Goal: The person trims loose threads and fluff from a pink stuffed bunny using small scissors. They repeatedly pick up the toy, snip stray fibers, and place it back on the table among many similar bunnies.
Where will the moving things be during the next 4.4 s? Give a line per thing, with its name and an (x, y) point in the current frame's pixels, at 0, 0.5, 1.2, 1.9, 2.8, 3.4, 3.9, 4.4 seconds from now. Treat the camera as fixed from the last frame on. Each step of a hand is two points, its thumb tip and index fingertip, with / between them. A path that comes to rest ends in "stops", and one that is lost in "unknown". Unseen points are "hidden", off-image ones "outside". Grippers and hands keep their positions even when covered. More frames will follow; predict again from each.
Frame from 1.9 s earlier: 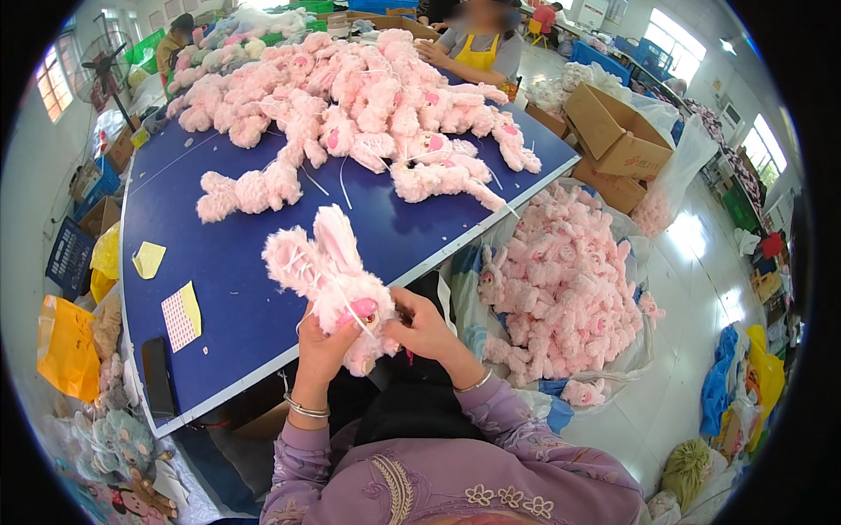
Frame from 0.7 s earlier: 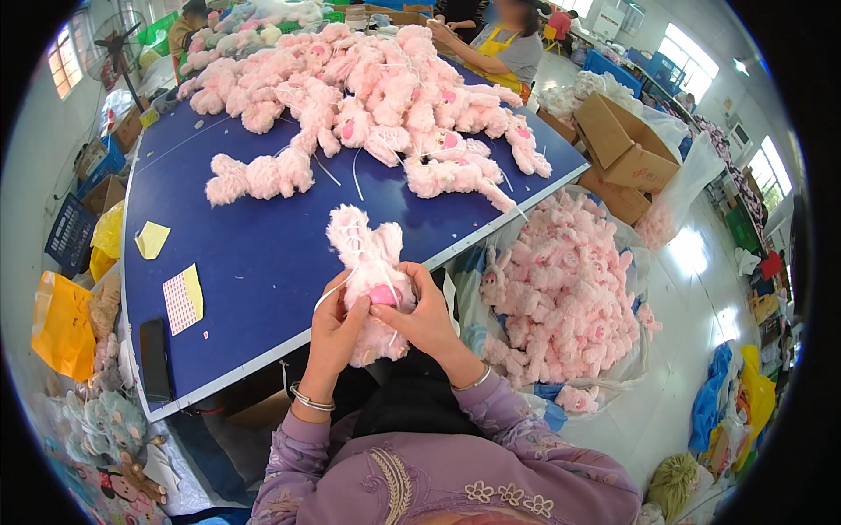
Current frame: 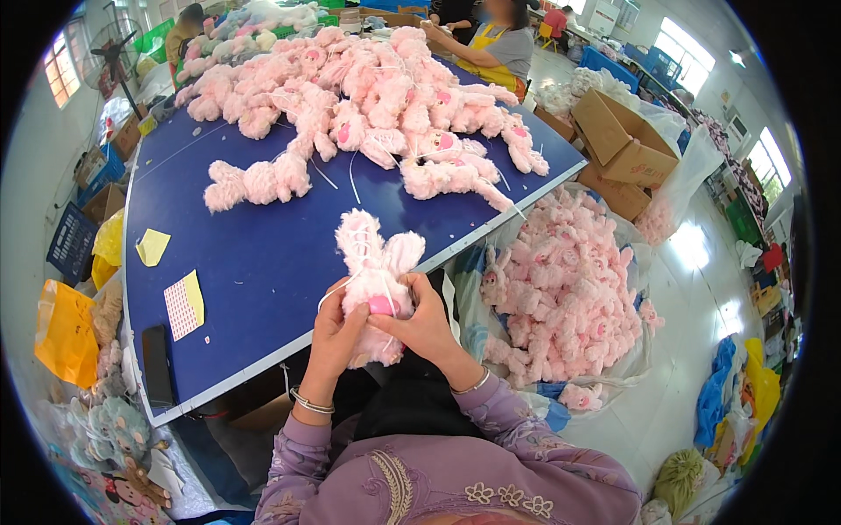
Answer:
pink plush bunny: (376, 291) (375, 290) (368, 292) (368, 302) (344, 294) (484, 205) hidden hidden
pink plush bunny: (452, 179) (452, 179) (452, 179) (452, 179) (452, 179) (452, 179) (452, 182) (405, 223)
small thread scissors with pink cord: hidden hidden (412, 304) (408, 307) (397, 314) (538, 248) (431, 161) (384, 212)
left hand: (363, 306)/(356, 281) (364, 304)/(355, 277) (362, 306)/(351, 279) (365, 312)/(354, 288) (352, 321)/(338, 286) (348, 301)/(342, 266) (346, 288)/(354, 276) (348, 286)/(355, 275)
right hand: (374, 319)/(395, 286) (376, 318)/(394, 281) (374, 315)/(386, 283) (371, 325)/(384, 295) (374, 318)/(376, 310) (512, 247)/(510, 238) (429, 182)/(440, 158) (379, 245)/(383, 214)

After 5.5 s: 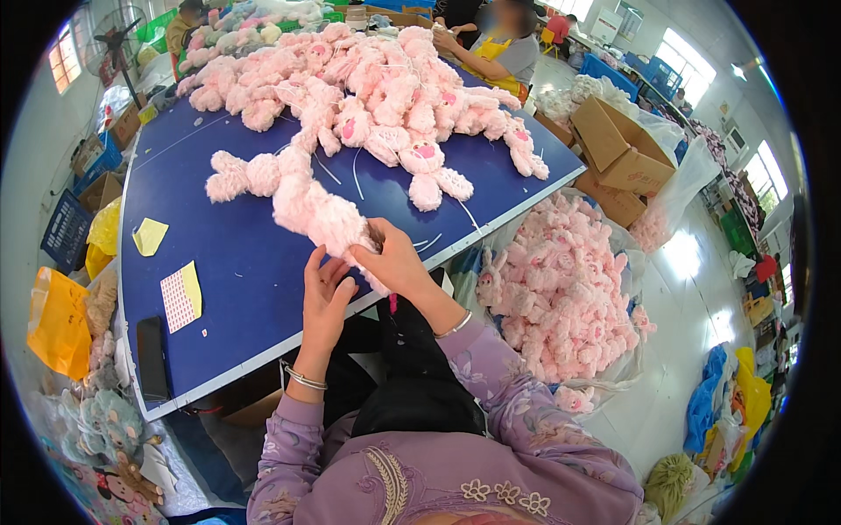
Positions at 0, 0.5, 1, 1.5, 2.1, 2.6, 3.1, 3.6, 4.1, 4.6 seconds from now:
pink plush bunny: (334, 226) (320, 246) (302, 260) (291, 266) (254, 274) (371, 289) (376, 276) (374, 281) (370, 282) (369, 290)
small thread scissors with pink cord: (373, 238) (349, 295) (359, 307) (372, 323) (420, 341) (420, 289) (416, 281) hidden hidden hidden
left hand: (347, 280)/(325, 249) (335, 277)/(333, 254) (321, 277)/(330, 260) (300, 272)/(312, 257) (252, 269)/(264, 255) (368, 321)/(371, 290) (376, 303)/(360, 268) (368, 290)/(348, 262) (365, 295)/(349, 263) (367, 301)/(348, 274)
right hand: (355, 248)/(361, 228) (334, 304)/(336, 287) (345, 307)/(336, 306) (360, 331)/(349, 325) (405, 349)/(396, 353) (393, 307)/(390, 265) (379, 300)/(391, 253) (371, 308)/(388, 256) (365, 318)/(380, 264) (366, 326)/(380, 274)

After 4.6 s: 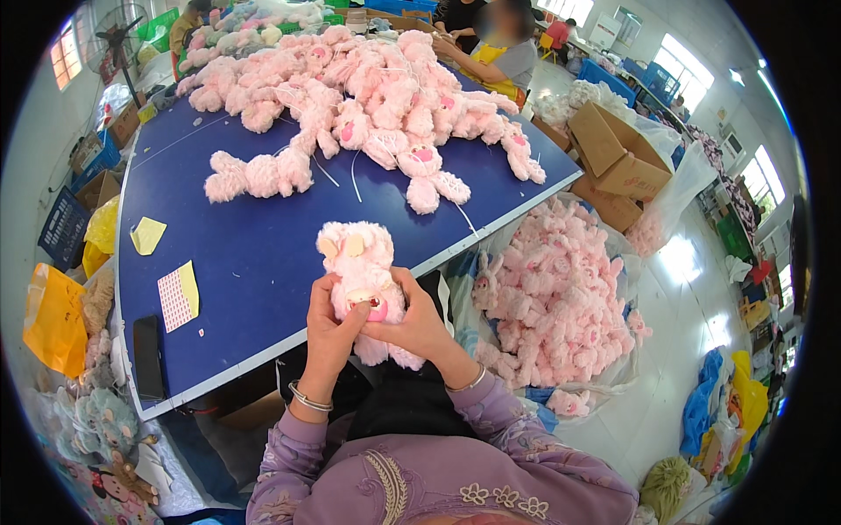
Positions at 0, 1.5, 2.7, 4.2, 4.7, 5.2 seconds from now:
pink plush bunny: (367, 291) (421, 264) hidden hidden hidden hidden
pink plush bunny: (419, 160) (419, 160) (364, 241) (317, 280) (325, 285) (314, 319)
small thread scissors with pink cord: hidden (466, 251) (421, 231) hidden hidden hidden
left hand: (364, 303)/(346, 276) (364, 310)/(368, 284) (372, 294)/(327, 241) (304, 309)/(305, 263) (297, 288)/(311, 262) (283, 282)/(298, 274)
right hand: (363, 328)/(377, 277) (452, 247)/(450, 242) (383, 249)/(381, 233) (357, 305)/(349, 297) (361, 314)/(371, 275) (359, 342)/(352, 304)

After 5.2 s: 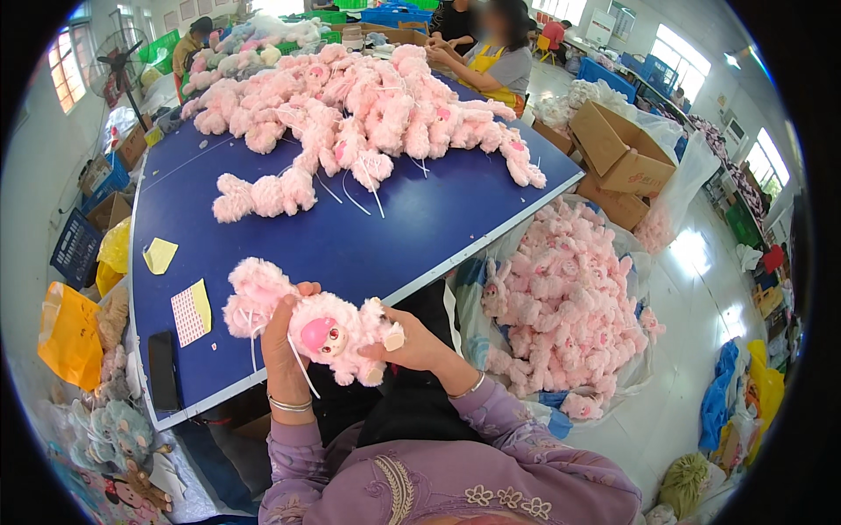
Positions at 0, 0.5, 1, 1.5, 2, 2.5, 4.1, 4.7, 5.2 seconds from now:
pink plush bunny: (319, 331) (309, 337) (309, 341) (332, 340) (340, 334) (345, 324) (355, 338) (346, 324) (366, 297)
left hand: (289, 296)/(303, 289) (251, 295)/(255, 279) (238, 301)/(245, 285) (256, 304)/(259, 291) (230, 304)/(254, 278) (279, 302)/(292, 286) (290, 344)/(285, 321) (292, 323)/(289, 293) (296, 269)/(307, 270)
right hand: (363, 352)/(357, 316) (359, 357)/(353, 328) (361, 361)/(356, 329) (379, 356)/(370, 327) (387, 348)/(374, 320) (395, 338)/(384, 314) (406, 331)/(377, 312) (398, 329)/(370, 312) (407, 311)/(402, 287)

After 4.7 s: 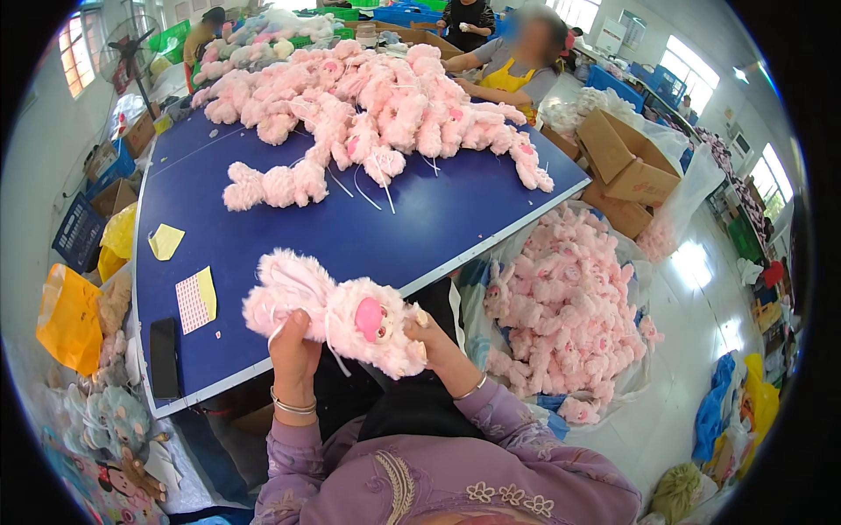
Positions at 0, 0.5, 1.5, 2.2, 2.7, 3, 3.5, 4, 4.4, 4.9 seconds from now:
pink plush bunny: (355, 316) (373, 291) (379, 289) (380, 287) (409, 277) (399, 274) (393, 283) (391, 286) (395, 282) (399, 276)
small thread scissors with pink cord: hidden hidden (455, 271) (455, 244) (439, 301) (441, 292) (444, 293) (444, 296) (450, 295) (457, 290)
left hand: (301, 313)/(298, 284) (307, 260)/(318, 261) (393, 308)/(376, 274) (394, 300)/(387, 282) (394, 294)/(378, 250) (383, 274)/(371, 258) (345, 261)/(348, 269) (331, 246)/(337, 254) (335, 247)/(342, 261) (364, 257)/(368, 264)
right hand: (406, 323)/(378, 306) (415, 306)/(410, 283) (427, 288)/(419, 276) (418, 257)/(415, 240) (410, 307)/(409, 287) (418, 300)/(413, 283) (424, 303)/(421, 294) (420, 302)/(418, 296) (426, 301)/(424, 294) (431, 293)/(429, 282)

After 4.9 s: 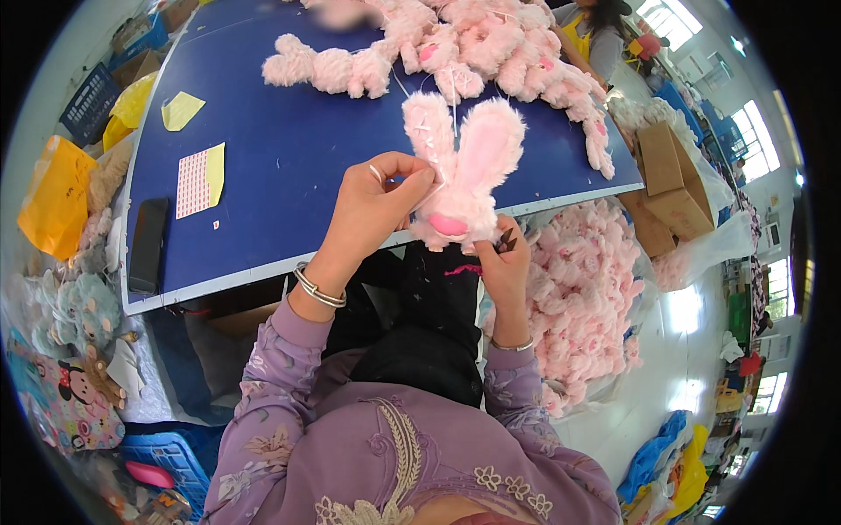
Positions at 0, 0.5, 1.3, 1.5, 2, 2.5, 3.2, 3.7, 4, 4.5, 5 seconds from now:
pink plush bunny: (453, 206) (443, 198) (452, 188) (453, 188) (453, 189) (453, 189) (453, 191) (454, 168) (455, 161) (464, 155) (466, 150)
small thread scissors with pink cord: (505, 241) (496, 219) (489, 200) (487, 193) (465, 170) (462, 166) (458, 166) (488, 158) (490, 170) (499, 159) (502, 158)
left hand: (427, 173)/(427, 181) (422, 172)/(422, 186) (432, 165)/(433, 173) (438, 168)/(437, 176) (434, 165)/(436, 173) (438, 164)/(440, 175) (440, 165)/(443, 174) (431, 163)/(438, 173) (436, 169)/(440, 180) (449, 278)/(445, 281) (455, 146)/(442, 149)
right hand: (476, 235)/(478, 223) (471, 219)/(471, 202) (530, 192)/(517, 198) (482, 200)/(490, 191) (473, 189)/(491, 180) (470, 184)/(492, 178) (463, 184)/(486, 177) (472, 189)/(497, 145) (451, 189)/(478, 149) (457, 170)/(490, 152) (461, 170)/(494, 153)

